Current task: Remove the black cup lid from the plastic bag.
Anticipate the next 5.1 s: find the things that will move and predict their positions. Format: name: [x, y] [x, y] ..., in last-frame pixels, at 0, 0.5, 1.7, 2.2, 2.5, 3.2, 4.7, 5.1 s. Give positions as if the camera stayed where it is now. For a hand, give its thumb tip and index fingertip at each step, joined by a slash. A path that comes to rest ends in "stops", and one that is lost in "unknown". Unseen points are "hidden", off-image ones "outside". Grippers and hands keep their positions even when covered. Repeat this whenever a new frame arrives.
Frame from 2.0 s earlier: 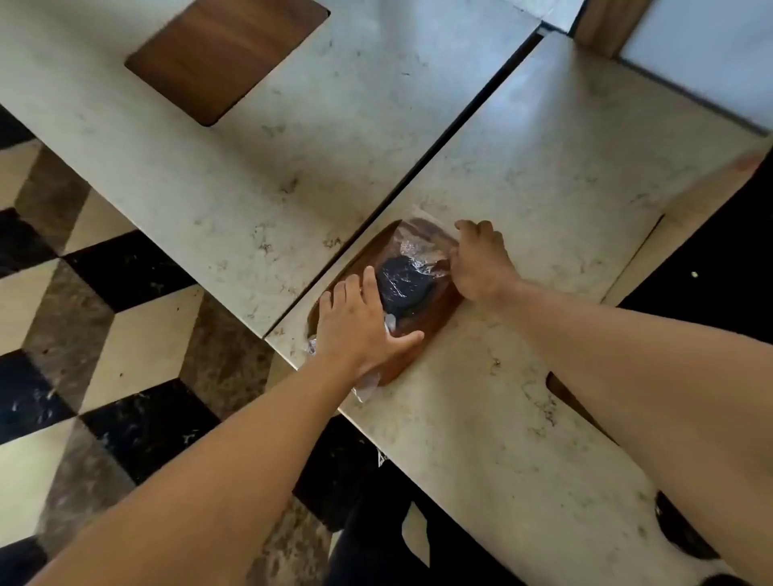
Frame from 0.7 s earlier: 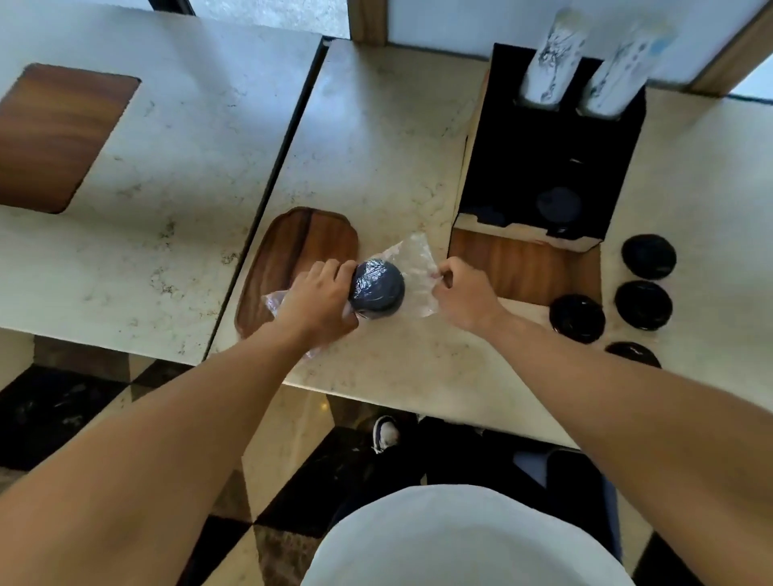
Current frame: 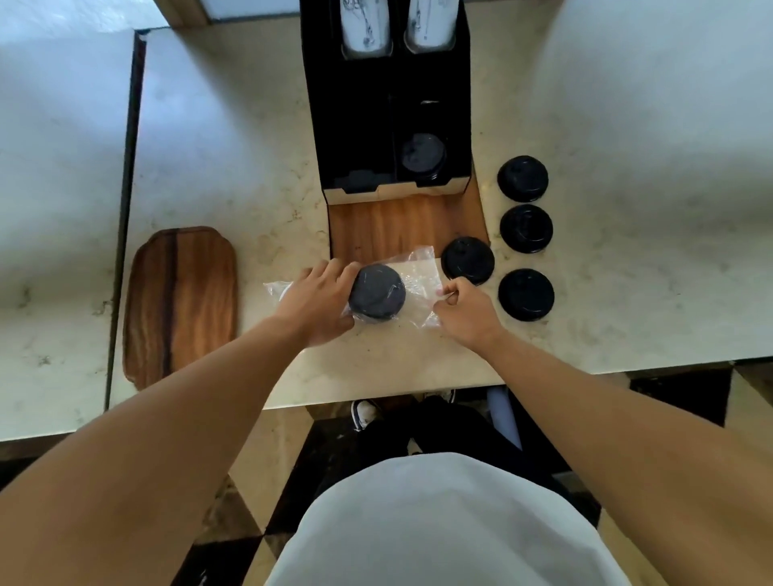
clear plastic bag: [366, 294] [364, 300] [401, 299] [403, 301] [404, 293] [402, 286] [356, 299] [354, 298]
black cup lid: [377, 292] [374, 297] [392, 295] [392, 296] [392, 296] [392, 292] [369, 296] [367, 295]
left hand: [355, 316]/[355, 264] [360, 330]/[350, 273] [402, 299]/[378, 273] [403, 300]/[379, 273] [404, 299]/[380, 271] [415, 297]/[386, 252] [381, 324]/[342, 280] [382, 321]/[340, 281]
right hand: [439, 303]/[442, 293] [428, 304]/[438, 295] [411, 274]/[421, 283] [424, 282]/[427, 286] [458, 274]/[458, 279] [428, 267]/[425, 262] [391, 293]/[394, 293] [383, 287]/[385, 285]

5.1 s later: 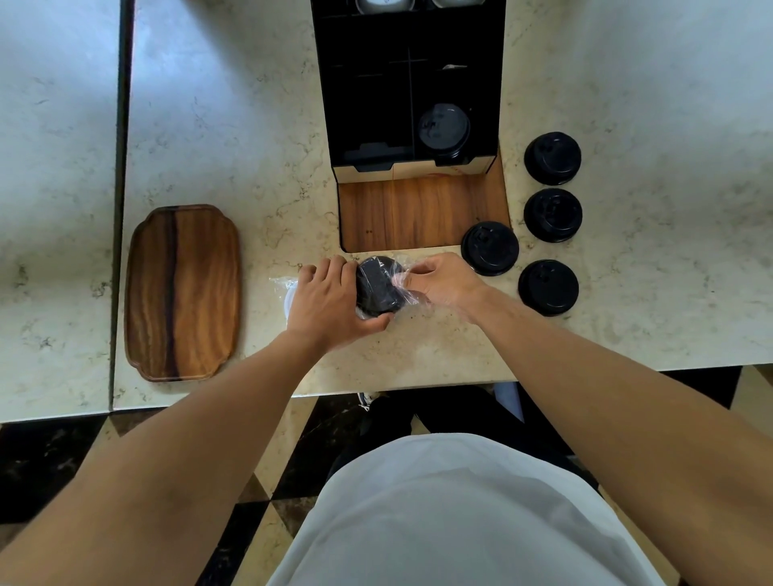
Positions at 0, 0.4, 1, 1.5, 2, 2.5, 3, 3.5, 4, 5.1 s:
clear plastic bag: [365, 288] [363, 286] [361, 287] [361, 287] [360, 285] [361, 287] [367, 287] [370, 290] [371, 290] [380, 294]
black cup lid: [378, 285] [377, 282] [377, 283] [377, 283] [378, 283] [382, 281] [393, 281] [413, 287] [414, 286] [437, 300]
right hand: [395, 277]/[398, 274] [392, 278]/[397, 283] [387, 281]/[393, 281] [380, 286]/[387, 288] [380, 286]/[388, 283] [382, 286]/[387, 285] [406, 267]/[405, 272] [423, 296]/[421, 280] [426, 280]/[427, 278] [441, 287]/[442, 283]

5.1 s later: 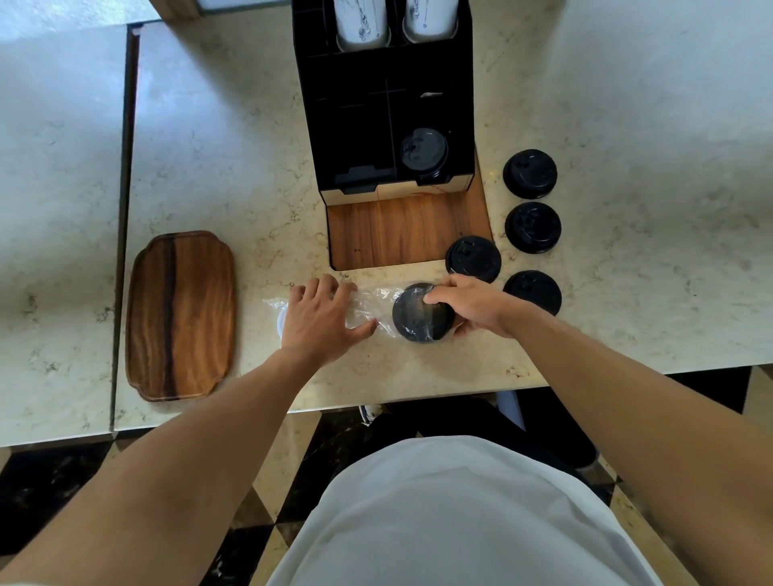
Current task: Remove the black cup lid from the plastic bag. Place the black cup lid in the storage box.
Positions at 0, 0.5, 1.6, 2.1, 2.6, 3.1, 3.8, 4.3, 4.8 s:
clear plastic bag: [368, 309] [367, 290] [348, 256] stops
black cup lid: [423, 313] [437, 266] [424, 145] [423, 132] [422, 133] [421, 131] [417, 137] stops
left hand: [375, 320]/[349, 288] [364, 297]/[334, 285] [339, 264]/[312, 262] stops
right hand: [426, 300]/[428, 296] [445, 250]/[446, 248] [436, 143]/[439, 145] [435, 130]/[442, 134] [438, 129]/[442, 135] [439, 126]/[441, 151] [410, 172]/[423, 109] [423, 177]/[419, 111] [424, 176]/[438, 106]

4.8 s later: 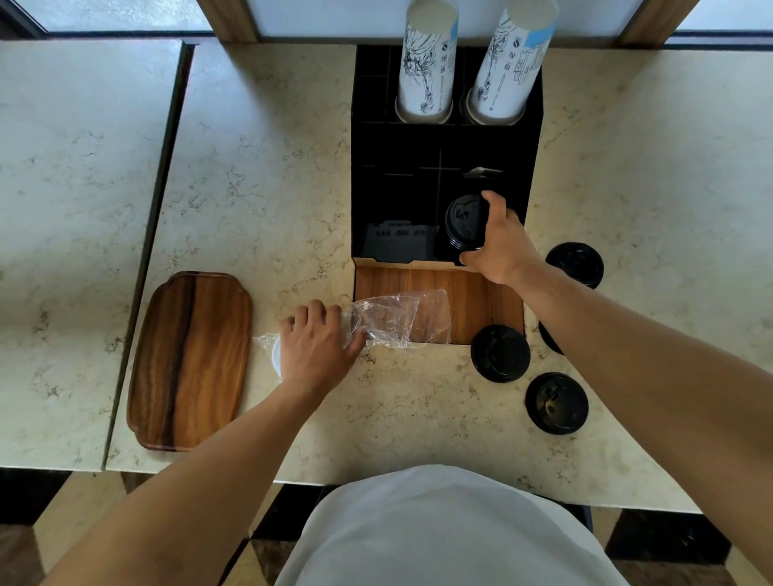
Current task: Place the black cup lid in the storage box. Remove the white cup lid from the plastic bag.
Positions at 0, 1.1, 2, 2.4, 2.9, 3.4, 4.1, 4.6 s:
clear plastic bag: [368, 321] [373, 332] [359, 362] [348, 353] [349, 351] [352, 357] stops
white cup lid: [277, 355] [293, 361] [331, 364] [322, 365] [324, 364] [325, 366] [331, 369] [331, 367]
left hand: [361, 329]/[331, 319] [380, 350]/[353, 320] [342, 399]/[307, 340] [335, 395]/[297, 346] [337, 395]/[300, 344] [339, 399]/[300, 346] [347, 400]/[308, 347] [346, 394]/[309, 343]
right hand: [464, 258]/[490, 189] [422, 340]/[409, 330] [382, 355]/[367, 358] [359, 344]/[351, 343] [350, 353]/[335, 353] [335, 372]/[338, 366] [329, 378]/[347, 372] [337, 364]/[365, 381]

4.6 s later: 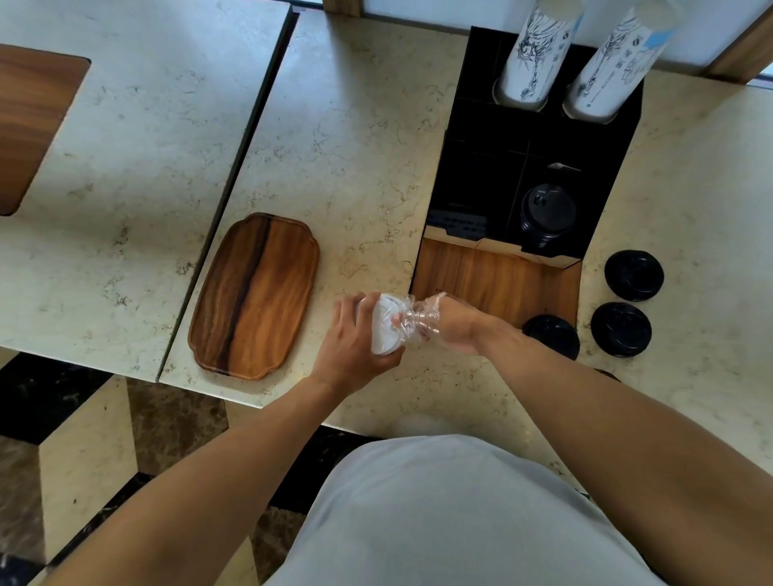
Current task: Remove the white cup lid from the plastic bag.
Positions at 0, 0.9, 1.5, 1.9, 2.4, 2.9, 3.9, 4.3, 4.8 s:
clear plastic bag: [413, 320] [409, 314] [385, 329] [383, 322] [354, 335] [356, 348] [388, 351] [371, 334] [354, 325]
white cup lid: [388, 324] [386, 326] [423, 311] [432, 312] [435, 312] [442, 297] [451, 260] [430, 272] [408, 287]
left hand: [401, 349]/[373, 296] [387, 358]/[358, 306] [372, 361]/[340, 329] [403, 350]/[369, 293] [422, 342]/[401, 296] [419, 341]/[391, 314] [368, 356]/[381, 322] [364, 337]/[357, 299] [347, 325]/[340, 290]
right hand: [399, 318]/[425, 339] [419, 304]/[413, 296] [443, 309]/[440, 306] [441, 308]/[441, 311] [441, 307]/[446, 309] [447, 284]/[457, 288] [470, 253]/[464, 264] [446, 267]/[443, 279] [426, 279]/[424, 294]

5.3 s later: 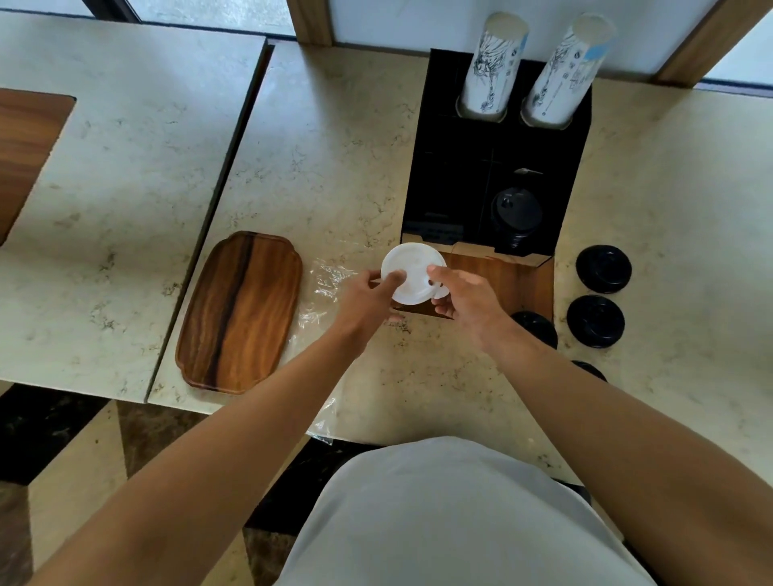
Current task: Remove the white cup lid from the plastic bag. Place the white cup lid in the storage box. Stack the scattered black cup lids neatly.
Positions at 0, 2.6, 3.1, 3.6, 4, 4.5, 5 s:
white cup lid: [412, 273] [441, 210] stops
left hand: [400, 271]/[393, 274] [434, 200]/[422, 196] [438, 215]/[428, 200] [451, 276]/[452, 266] [490, 307]/[489, 293] [503, 328]/[500, 303] [514, 323]/[515, 324]
right hand: [431, 264]/[431, 276] [453, 207]/[460, 213] [459, 215]/[472, 204] [497, 276]/[506, 264] [567, 340]/[569, 319] [550, 347]/[564, 331] [544, 340]/[559, 313]

